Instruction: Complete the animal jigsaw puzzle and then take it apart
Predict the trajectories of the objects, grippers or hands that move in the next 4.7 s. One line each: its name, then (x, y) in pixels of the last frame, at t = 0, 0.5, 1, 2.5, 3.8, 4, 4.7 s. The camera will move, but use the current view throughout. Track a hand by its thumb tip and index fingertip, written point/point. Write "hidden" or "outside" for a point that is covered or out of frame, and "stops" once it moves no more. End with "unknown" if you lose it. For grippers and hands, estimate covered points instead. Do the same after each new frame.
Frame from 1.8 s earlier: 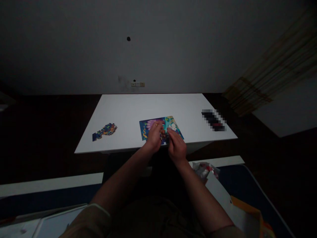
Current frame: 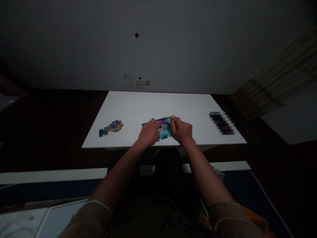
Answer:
colorful animal jigsaw puzzle: (163, 128) (164, 129) (162, 134) (163, 129) (168, 130) stops
bunch of yellow and blue puzzle pieces: hidden (186, 109) (161, 121) hidden (133, 121) stops
left hand: (158, 131)/(162, 128) (159, 131)/(163, 130) (163, 125)/(160, 122) unknown
right hand: (171, 121)/(172, 121) (188, 102)/(185, 109) (165, 104)/(162, 114) (154, 131)/(151, 122) (170, 135)/(163, 132) (168, 140)/(161, 133) (169, 143)/(162, 140)

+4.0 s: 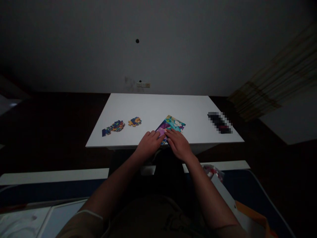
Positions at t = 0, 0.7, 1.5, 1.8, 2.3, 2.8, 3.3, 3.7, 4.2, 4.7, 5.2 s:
bunch of pink, blue and yellow puzzle pieces: hidden hidden hidden hidden hidden (170, 133) (173, 135) (174, 131) (154, 128) (155, 126) (158, 119)
left hand: (159, 142)/(165, 138) (159, 145)/(165, 136) (164, 143)/(164, 135) (165, 151)/(163, 135) (161, 146)/(162, 135) (163, 139)/(166, 132) (165, 143)/(167, 139) (159, 123)/(162, 125) (146, 117)/(158, 122) (162, 126)/(158, 122) (152, 120)/(158, 116)
right hand: (168, 139)/(162, 133) (169, 143)/(163, 140) (170, 141)/(164, 139) (170, 141)/(164, 139) (171, 139)/(166, 137) (175, 133)/(171, 132) (176, 132)/(174, 133) (178, 127)/(175, 127) (156, 125)/(156, 126) (164, 120)/(157, 119) (162, 143)/(161, 133)

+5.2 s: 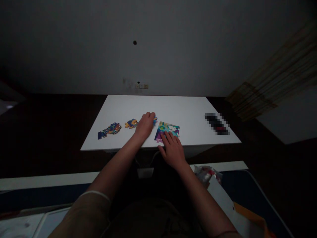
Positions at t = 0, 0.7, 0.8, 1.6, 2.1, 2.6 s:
left hand: (149, 122)/(155, 118) (156, 121)/(152, 115) (158, 123)/(155, 116) (166, 139)/(170, 132) (166, 136)/(169, 130) (164, 137)/(167, 130)
right hand: (159, 145)/(158, 135) (169, 139)/(165, 137) (169, 138)/(165, 138) (169, 135)/(167, 137) (174, 126)/(172, 128) (170, 126)/(169, 128)

